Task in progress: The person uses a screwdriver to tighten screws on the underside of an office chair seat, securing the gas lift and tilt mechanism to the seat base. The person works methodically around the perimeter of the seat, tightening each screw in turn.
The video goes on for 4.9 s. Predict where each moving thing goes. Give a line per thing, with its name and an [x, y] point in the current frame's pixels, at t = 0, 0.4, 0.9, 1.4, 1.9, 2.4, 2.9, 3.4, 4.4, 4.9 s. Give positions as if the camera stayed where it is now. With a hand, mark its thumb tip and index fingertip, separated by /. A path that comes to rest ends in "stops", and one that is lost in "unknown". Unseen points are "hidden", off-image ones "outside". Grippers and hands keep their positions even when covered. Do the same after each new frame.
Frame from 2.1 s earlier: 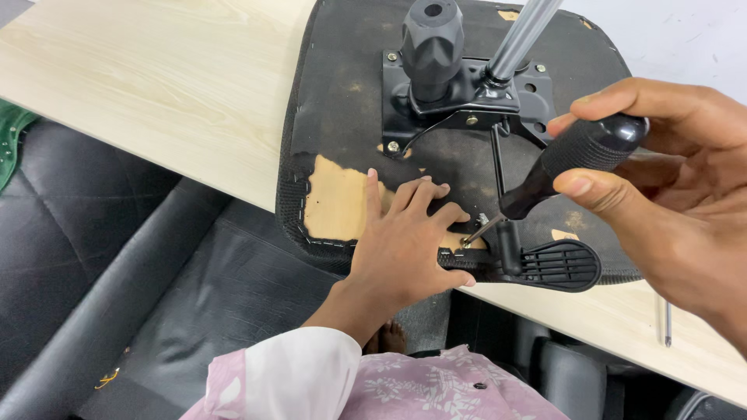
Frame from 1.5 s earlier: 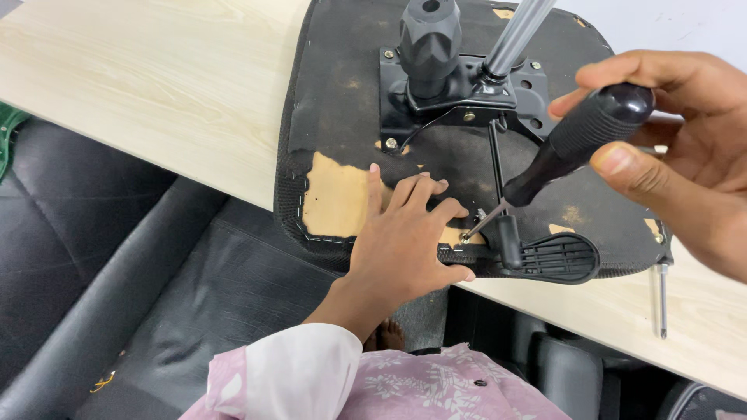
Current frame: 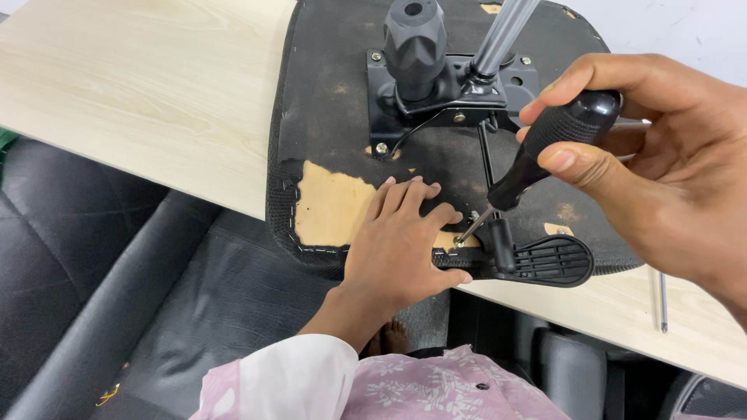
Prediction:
large black-handled screwdriver: [525, 173] [540, 172] [693, 138] [738, 159] outside outside outside outside outside outside
left hand: [463, 279]/[453, 218] [464, 280]/[455, 217] [472, 276]/[456, 217] [461, 248]/[457, 226] [508, 191]/[504, 179] [643, 261]/[648, 220] [630, 272]/[662, 231] [624, 279]/[663, 228] [640, 273]/[662, 227] [637, 274]/[659, 228]
right hand: [545, 152]/[548, 104] [552, 154]/[577, 59] outside unknown

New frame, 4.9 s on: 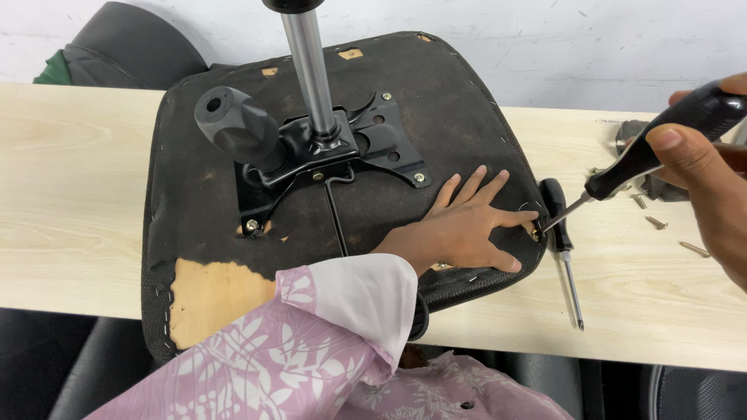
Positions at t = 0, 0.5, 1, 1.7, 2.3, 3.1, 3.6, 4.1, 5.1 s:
large black-handled screwdriver: [626, 168] [627, 175] [621, 170] [618, 169] [620, 172] [611, 169] [607, 167] [612, 166] [647, 160]
right hand: [658, 137]/[690, 101] [677, 135]/[709, 99] [678, 134]/[692, 85] [684, 149]/[672, 85] [676, 147]/[697, 75] [647, 131]/[679, 83] [649, 131]/[673, 81] [649, 134]/[682, 72] [683, 133]/[706, 94]

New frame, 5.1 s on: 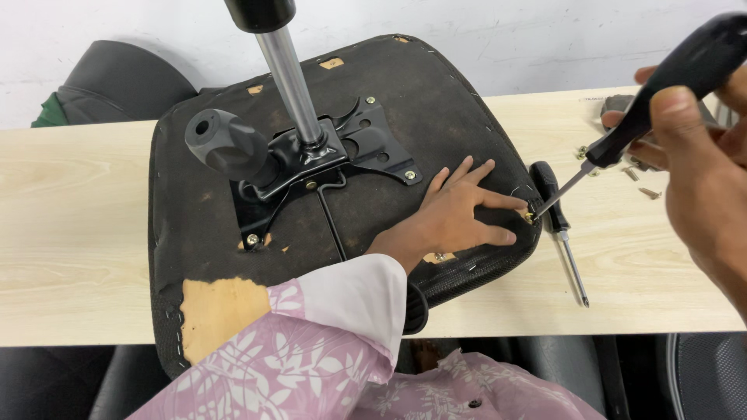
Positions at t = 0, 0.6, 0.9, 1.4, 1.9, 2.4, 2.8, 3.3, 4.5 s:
large black-handled screwdriver: [626, 131] [640, 175] [586, 187] [547, 211] [546, 217] [550, 223] [535, 250] [528, 230] [507, 166]
office chair seat with gas lift and tilt mechanism: [328, 190] [328, 190] [328, 190] [319, 190] [317, 190] [314, 190] [303, 193] [300, 190] [310, 192]
left hand: [513, 245]/[524, 210] [389, 151]/[395, 139] [276, 211]/[270, 191] [259, 278]/[217, 262] [256, 276]/[221, 262] [243, 275]/[215, 257] [213, 263]/[179, 239] [179, 277]/[102, 296] [253, 300]/[247, 304]
right hand: [656, 100]/[677, 58] [610, 128]/[630, 115] [539, 154]/[558, 138] [498, 187]/[513, 192] [501, 194]/[515, 198] [505, 199]/[521, 201] [489, 225]/[504, 228] [483, 199]/[497, 210] [465, 141]/[484, 144]

